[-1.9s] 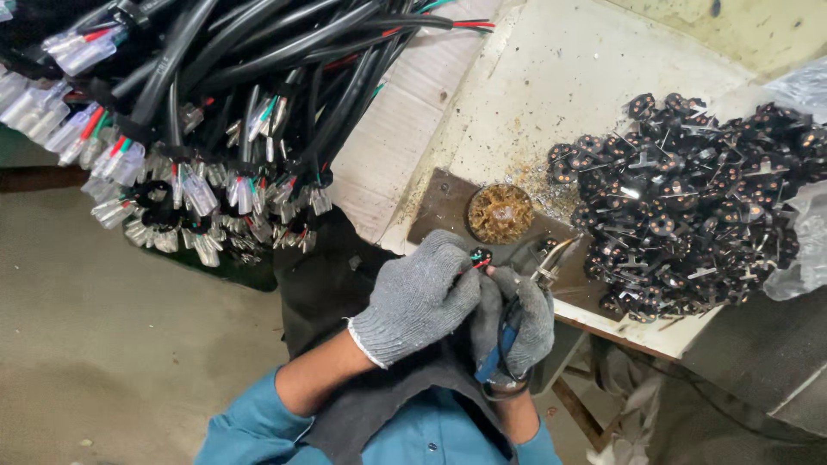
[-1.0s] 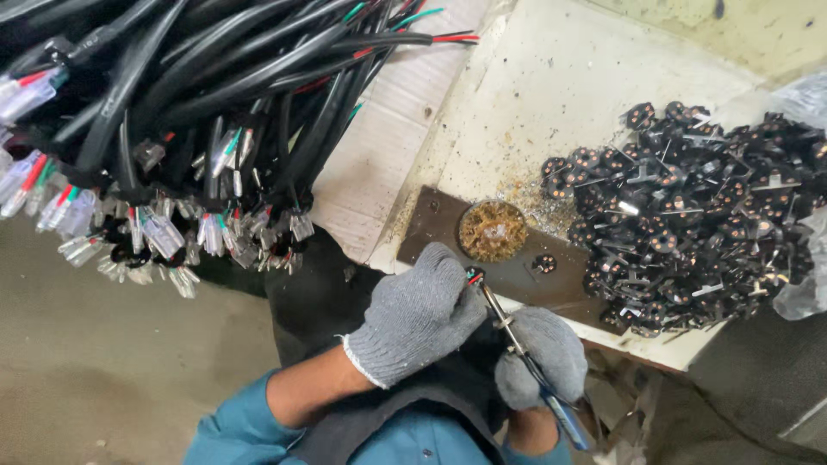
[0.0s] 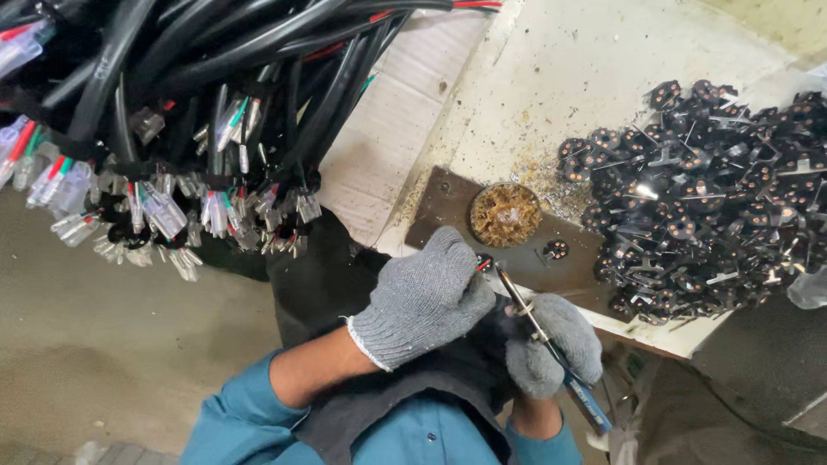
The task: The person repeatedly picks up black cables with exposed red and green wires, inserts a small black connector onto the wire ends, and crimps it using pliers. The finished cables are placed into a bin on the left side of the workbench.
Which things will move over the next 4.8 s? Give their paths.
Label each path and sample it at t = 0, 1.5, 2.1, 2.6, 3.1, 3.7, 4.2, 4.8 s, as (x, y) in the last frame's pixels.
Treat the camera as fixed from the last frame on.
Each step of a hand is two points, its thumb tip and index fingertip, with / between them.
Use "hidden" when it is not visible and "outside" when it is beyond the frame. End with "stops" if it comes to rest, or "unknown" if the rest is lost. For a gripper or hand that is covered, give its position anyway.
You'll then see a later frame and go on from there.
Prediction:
blue-handled soldering iron: (550, 346) (571, 332) (577, 328) (627, 310) (574, 336) (564, 327) (562, 296) (544, 303)
black cable with round connector: (478, 266) (479, 260) (480, 257) (448, 254) (449, 258) (450, 259) (451, 260) (439, 255)
left hand: (489, 286)/(463, 275) (488, 273)/(469, 263) (485, 270)/(468, 259) (462, 267)/(436, 260) (461, 265)/(439, 258) (463, 269)/(440, 260) (464, 267)/(441, 258) (436, 274)/(425, 250)
right hand: (531, 334)/(535, 309) (551, 317)/(548, 295) (574, 281)/(587, 263) (600, 272)/(628, 261) (564, 282)/(570, 284) (562, 300)/(583, 290) (546, 275)/(549, 266) (531, 274)/(541, 263)

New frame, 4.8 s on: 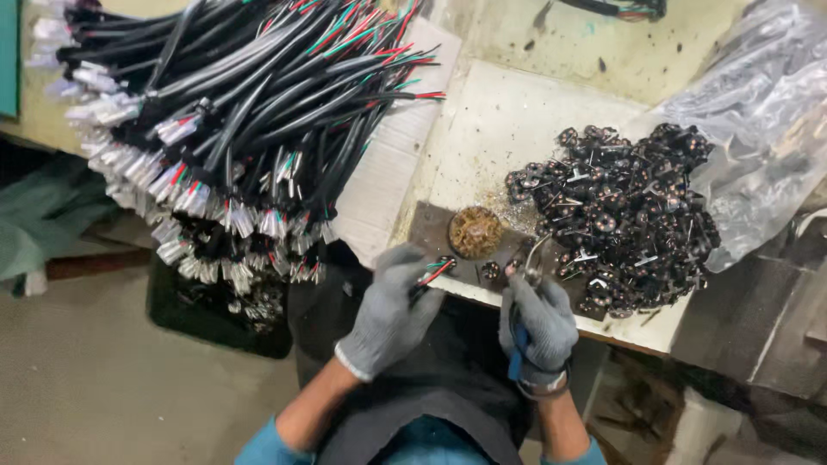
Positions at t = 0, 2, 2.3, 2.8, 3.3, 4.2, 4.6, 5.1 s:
blue-handled soldering iron: (523, 310) (540, 316) (591, 328) (534, 334) (532, 329) (534, 339) (537, 329) (540, 344)
black cable with round connector: (430, 274) (480, 324) (463, 339) (466, 318) (474, 332) (470, 329) (463, 334) (455, 303)
black cable with red and green wires: hidden (480, 324) (463, 339) (466, 318) (474, 332) (470, 329) (463, 334) (455, 303)
left hand: (430, 292)/(418, 269) (466, 299)/(476, 299) (428, 346)/(435, 350) (461, 319)/(464, 323) (468, 330)/(469, 341) (460, 333)/(459, 325) (467, 341)/(456, 340) (451, 295)/(450, 292)
right hand: (510, 290)/(512, 275) (501, 311)/(522, 285) (538, 326)/(576, 307) (484, 337)/(528, 300) (488, 329)/(529, 293) (480, 342)/(530, 312) (487, 333)/(528, 294) (490, 321)/(526, 308)

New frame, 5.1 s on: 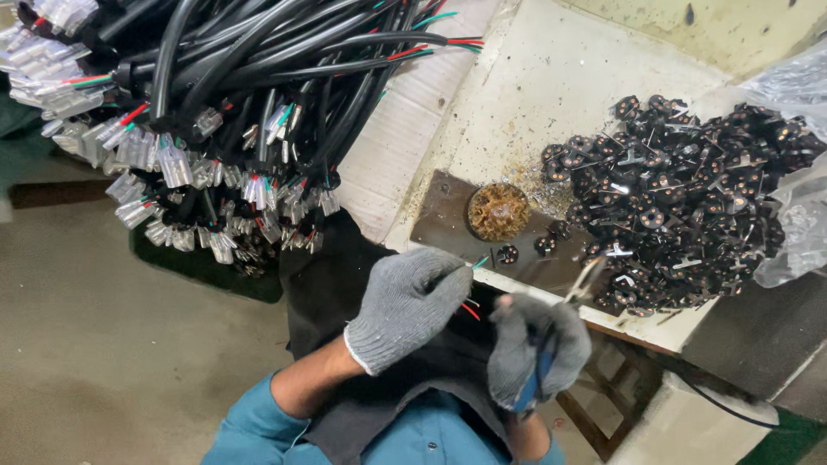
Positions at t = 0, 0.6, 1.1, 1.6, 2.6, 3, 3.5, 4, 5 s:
blue-handled soldering iron: (553, 338) (561, 337) (541, 341) (549, 339) (554, 336) (527, 342) (551, 330) (586, 336) (591, 317)
black cable with red and green wires: (465, 287) (458, 273) (460, 281) (463, 280) (469, 279) (467, 281) (465, 278) (467, 270) (450, 265)
small round black connector: (507, 254) (507, 254) (486, 252) (487, 257) (485, 256) (484, 256) (487, 257) (488, 257) (471, 253)
left hand: (462, 278)/(461, 273) (473, 273)/(463, 265) (483, 281)/(472, 270) (484, 279)/(470, 269) (489, 276)/(473, 269) (491, 278)/(471, 271) (486, 274)/(470, 267) (488, 267)/(472, 261) (468, 263)/(454, 259)
right hand: (500, 305)/(543, 298) (561, 309)/(556, 293) (526, 325)/(533, 307) (522, 314)/(519, 303) (534, 324)/(541, 300) (516, 322)/(521, 307) (526, 310)/(523, 295) (576, 314)/(586, 299) (556, 289)/(581, 277)

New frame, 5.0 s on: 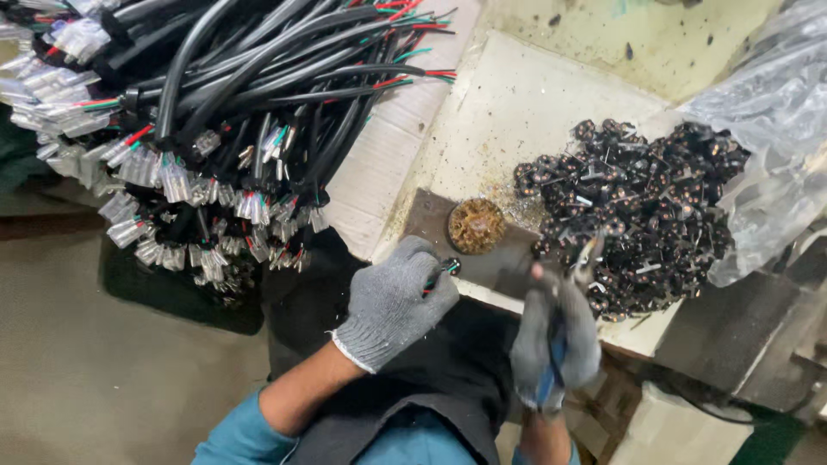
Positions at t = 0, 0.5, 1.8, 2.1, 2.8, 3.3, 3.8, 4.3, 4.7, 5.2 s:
blue-handled soldering iron: (566, 323) (543, 322) (498, 335) (537, 346) (525, 334) (549, 336) (529, 316) (496, 319) (496, 320) (539, 344)
black cable with red and green wires: (433, 280) (454, 282) (448, 310) (468, 321) (470, 323) (458, 323) (438, 275) (449, 288) (450, 280) (451, 280)
small round black connector: (452, 266) (468, 274) (468, 276) (478, 293) (477, 303) (470, 298) (450, 283) (462, 285) (456, 274) (457, 275)
left hand: (449, 277)/(436, 275) (460, 286)/(450, 285) (458, 328)/(461, 301) (461, 334)/(458, 311) (466, 340)/(466, 324) (464, 339)/(458, 322) (448, 283)/(436, 280) (445, 299)/(439, 294) (452, 293)/(440, 281) (456, 295)/(441, 284)
right hand: (533, 298)/(554, 286) (532, 283)/(509, 288) (475, 326)/(483, 319) (493, 329)/(513, 317) (477, 333)/(518, 307) (501, 332)/(547, 308) (504, 289)/(527, 288) (450, 302)/(482, 286) (461, 288)/(472, 286) (525, 327)/(519, 303)

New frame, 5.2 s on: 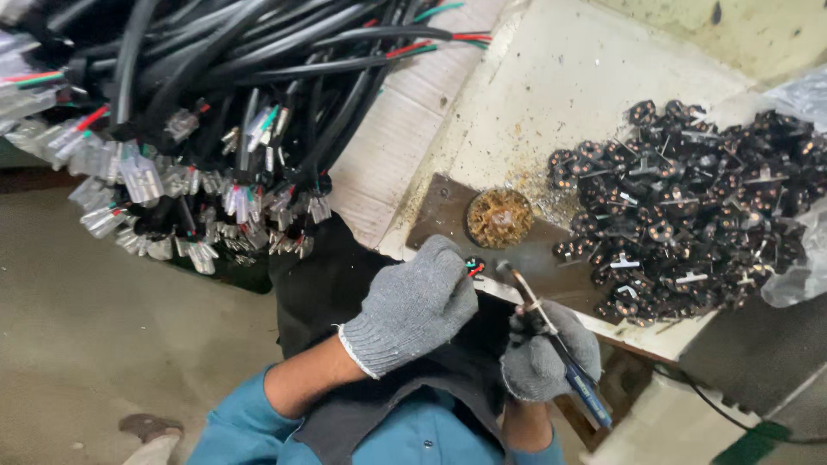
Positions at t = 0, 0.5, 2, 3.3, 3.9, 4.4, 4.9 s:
blue-handled soldering iron: (557, 344) (515, 354) (547, 346) (505, 346) (555, 300) (552, 309) (569, 314)
black cable with red and green wires: (468, 271) (468, 272) (474, 271) (468, 268) (472, 264) (460, 260) (450, 254)
small round black connector: (474, 266) (474, 268) (479, 267) (474, 264) (480, 264) (466, 257) (458, 250)
small round black connector: hidden hidden hidden hidden hidden (557, 259) (505, 268)
left hand: (471, 288)/(456, 275) (478, 291)/(456, 282) (480, 297)/(459, 283) (476, 283)/(456, 276) (483, 276)/(469, 261) (465, 270)/(449, 262) (458, 264)/(442, 255)
right hand: (544, 326)/(540, 297) (510, 334)/(515, 323) (532, 334)/(540, 313) (508, 334)/(509, 322) (548, 313)/(551, 300) (542, 294)/(544, 283) (516, 286)/(555, 276)

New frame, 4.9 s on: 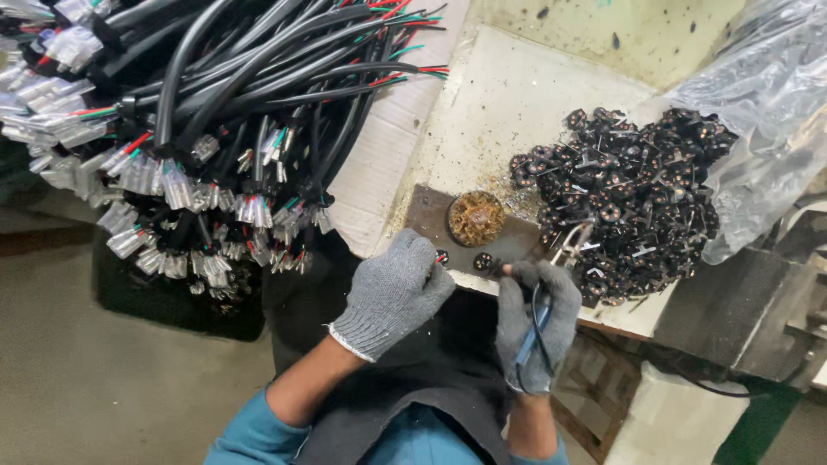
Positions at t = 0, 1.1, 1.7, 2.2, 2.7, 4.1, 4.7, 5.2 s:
blue-handled soldering iron: (545, 300) (553, 289) (524, 308) (522, 303) (523, 290) (584, 317) (519, 317) (523, 322)
black cable with red and green wires: (434, 262) (434, 266) (429, 266) (384, 307) outside hidden hidden hidden
black cable with red and green wires: hidden hidden hidden hidden hidden (461, 312) (443, 324) (444, 333)
small round black connector: (441, 257) (440, 259) (438, 258) (418, 273) hidden hidden hidden hidden
left hand: (442, 270)/(427, 264) (443, 272)/(426, 266) (429, 271)/(420, 267) (386, 304)/(380, 282) outside (455, 319)/(455, 314) (436, 309)/(451, 314) (447, 333)/(442, 335)
right hand: (497, 283)/(528, 268) (527, 270)/(531, 261) (514, 275)/(518, 271) (506, 289)/(513, 267) (516, 270)/(520, 258) (531, 306)/(565, 292) (475, 318)/(514, 283) (475, 315)/(525, 279)

